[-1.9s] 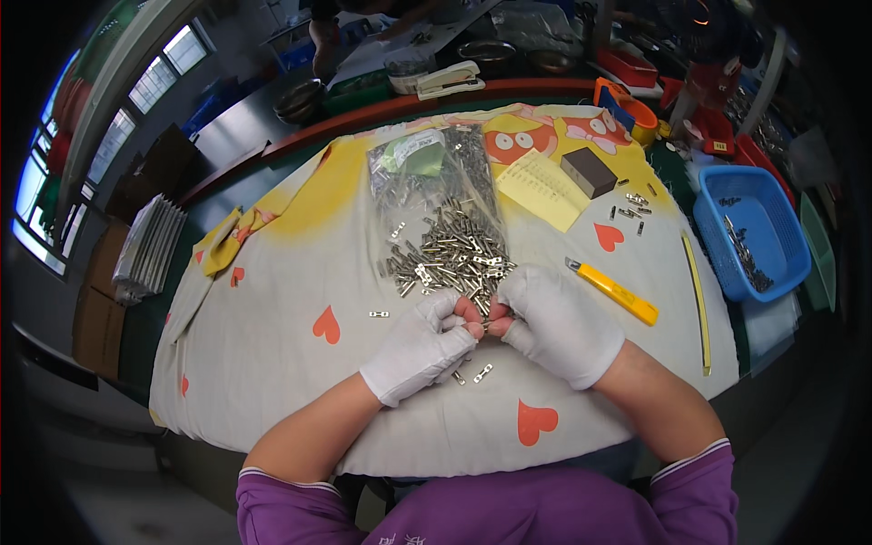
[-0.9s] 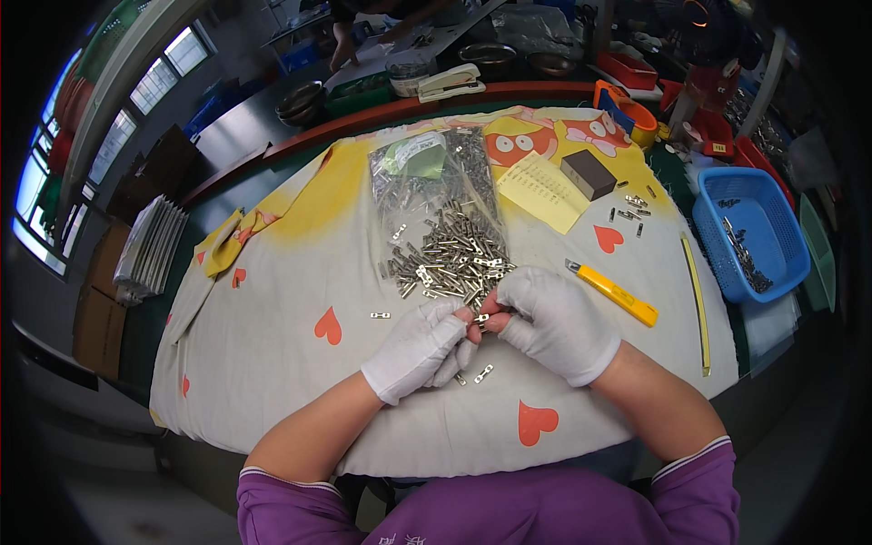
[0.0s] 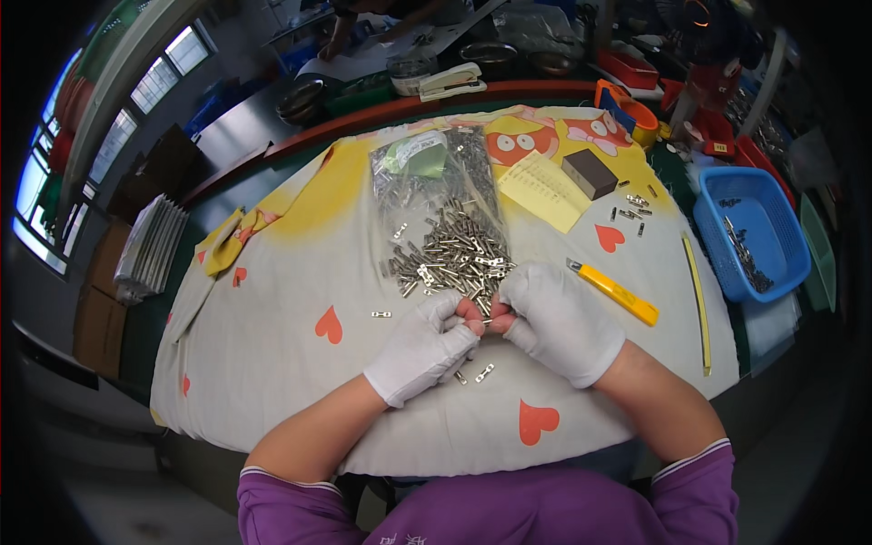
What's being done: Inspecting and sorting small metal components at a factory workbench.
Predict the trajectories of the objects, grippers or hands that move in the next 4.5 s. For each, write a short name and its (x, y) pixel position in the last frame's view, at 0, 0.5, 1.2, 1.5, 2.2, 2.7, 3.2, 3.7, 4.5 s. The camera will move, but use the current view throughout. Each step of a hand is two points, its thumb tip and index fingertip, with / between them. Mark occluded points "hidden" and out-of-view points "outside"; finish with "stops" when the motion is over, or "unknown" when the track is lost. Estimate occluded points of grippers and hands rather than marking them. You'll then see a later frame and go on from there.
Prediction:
left hand: (480, 323)/(476, 326) (472, 309)/(471, 331) (465, 302)/(472, 338) (474, 307)/(476, 333) (481, 322)/(476, 324) (474, 320)/(470, 321) (472, 306)/(472, 332) stops

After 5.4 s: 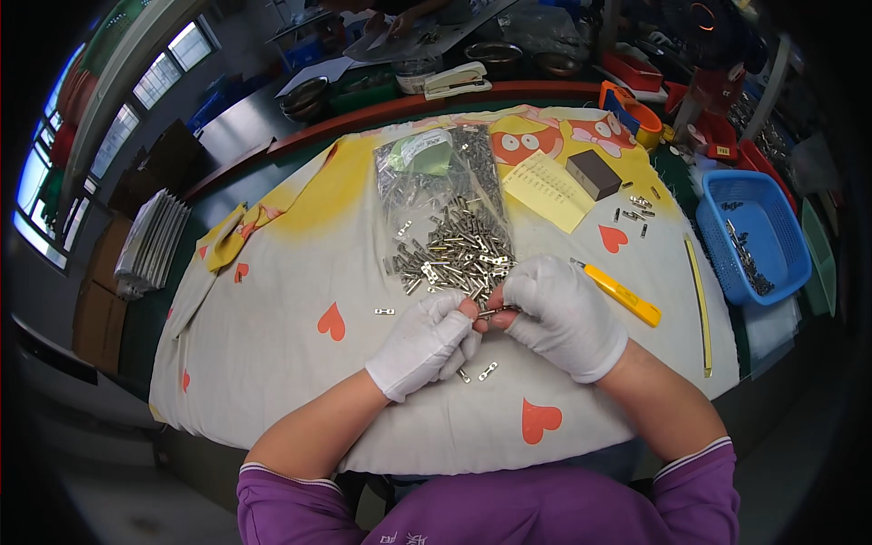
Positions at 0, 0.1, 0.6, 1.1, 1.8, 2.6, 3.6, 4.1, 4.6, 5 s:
small silver metal clasp: (488, 371) (488, 371) (488, 371) (490, 372) (487, 313) (487, 313) hidden hidden hidden hidden
left hand: (474, 308)/(476, 326) (473, 303)/(476, 329) (476, 303)/(480, 330) (460, 291)/(469, 301) (480, 318)/(478, 316) (477, 305)/(480, 332) (445, 284)/(455, 295) (477, 310)/(471, 311) (471, 308)/(470, 317) (471, 302)/(474, 327)
right hand: (504, 318)/(506, 305) (504, 317)/(507, 305) (500, 324)/(501, 312) (501, 368)/(504, 358) (506, 317)/(502, 301) (500, 316)/(500, 304) (494, 340)/(497, 329) (508, 312)/(515, 309) (502, 317)/(505, 303) (503, 316)/(507, 301)

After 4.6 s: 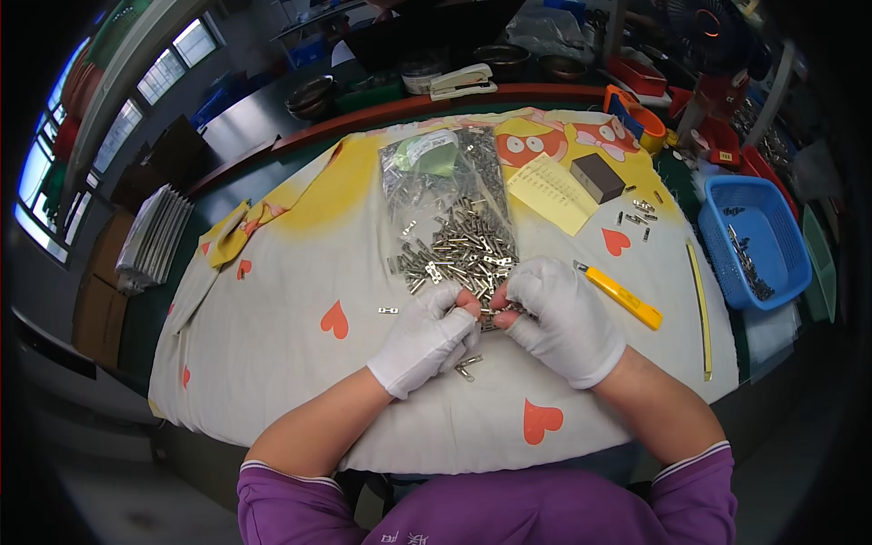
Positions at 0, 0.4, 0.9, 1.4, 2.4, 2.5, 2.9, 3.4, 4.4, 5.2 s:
left hand: (476, 309)/(474, 317) (475, 302)/(478, 327) (473, 299)/(477, 329) (485, 308)/(483, 323) (479, 309)/(476, 318) (480, 313)/(476, 319) (481, 318)/(475, 320) (481, 316)/(473, 320) (459, 288)/(472, 300) (485, 314)/(481, 320)

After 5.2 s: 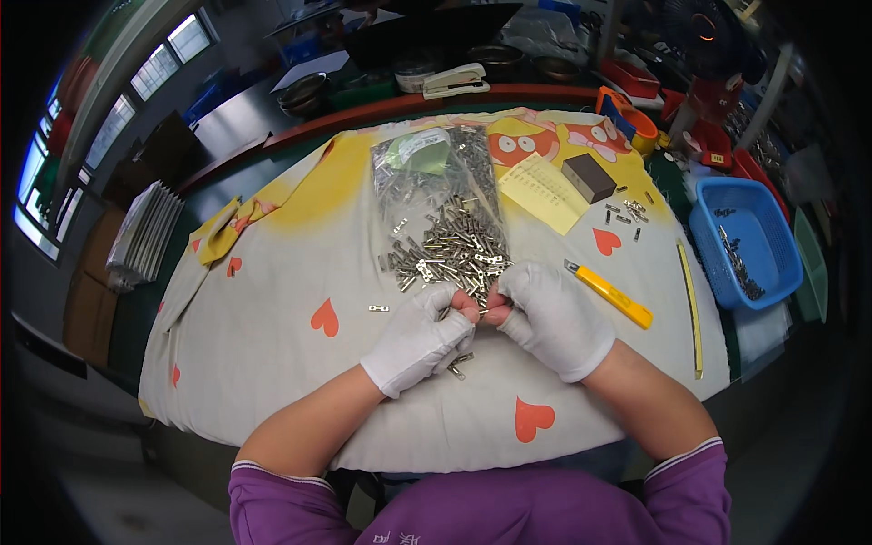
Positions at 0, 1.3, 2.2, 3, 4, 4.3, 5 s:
small silver metal clasp: (456, 372) (456, 372) (456, 372) (456, 372) (456, 372) (456, 372) (464, 354)
small silver metal clasp: (463, 358) (463, 358) (463, 358) (483, 312) (481, 307) (478, 312) hidden
left hand: (476, 313)/(472, 319) (470, 307)/(472, 317) (453, 287)/(456, 307) (478, 310)/(474, 315) (472, 300)/(471, 322) (470, 295)/(472, 322) (449, 281)/(454, 297)

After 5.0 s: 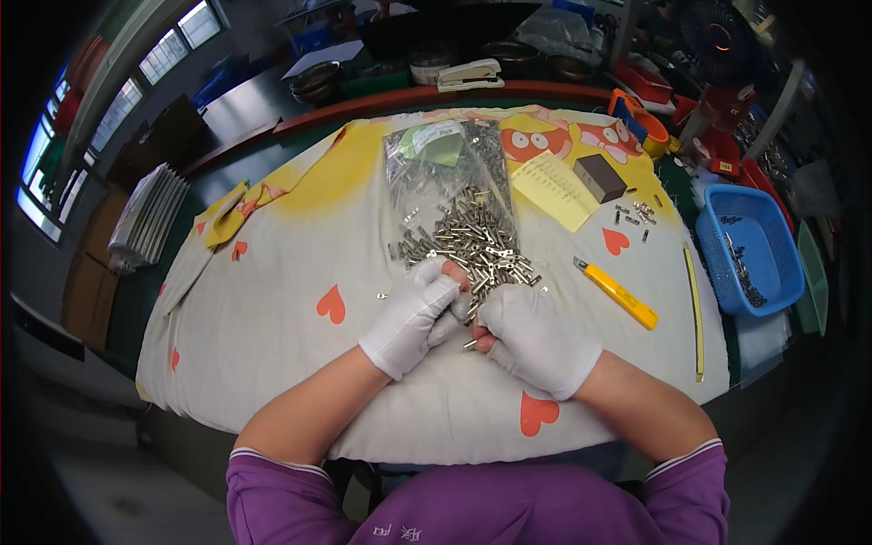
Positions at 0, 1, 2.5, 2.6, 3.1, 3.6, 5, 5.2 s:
small silver metal clasp: (471, 345) (490, 297) hidden hidden hidden hidden hidden hidden
small silver metal clasp: hidden hidden (491, 333) (491, 333) (491, 333) (491, 333) (493, 303) (492, 301)
left hand: (460, 271)/(464, 287) (479, 288)/(477, 315) (489, 310)/(480, 313) (488, 309)/(479, 312) (482, 298)/(475, 304) (478, 301)/(477, 309) (481, 297)/(479, 307) (480, 291)/(479, 314)
right hand: (490, 340)/(491, 335) (503, 303)/(505, 288) (505, 319)/(512, 308) (502, 318)/(509, 305) (506, 308)/(512, 293) stops

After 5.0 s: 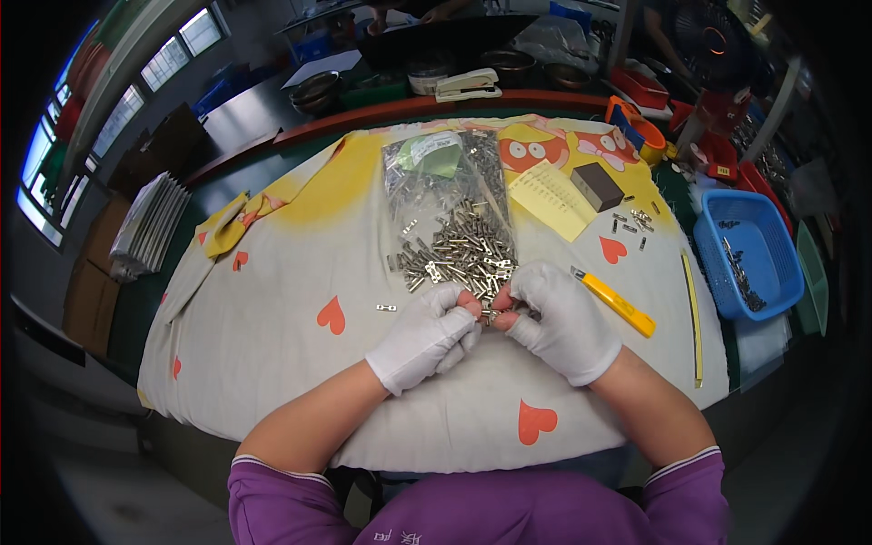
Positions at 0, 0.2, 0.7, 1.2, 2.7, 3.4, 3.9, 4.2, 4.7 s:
handful of silver metal clasps: hidden hidden hidden (432, 314) (435, 330) (437, 325) (433, 329) (437, 337) (443, 352)
left hand: (478, 307)/(476, 318) (476, 302)/(476, 324) (469, 291)/(474, 325) (442, 277)/(450, 294) (471, 329)/(458, 335) (461, 322)/(457, 333) (464, 323)/(458, 334) (462, 315)/(458, 341) (464, 309)/(459, 339)
right hand: (502, 320)/(511, 304) (505, 318)/(507, 301) (501, 320)/(502, 307) (495, 327)/(492, 320) (496, 333)/(505, 324) (489, 327)/(493, 315) (495, 322)/(499, 314) (488, 331)/(492, 314) (486, 336)/(491, 320)

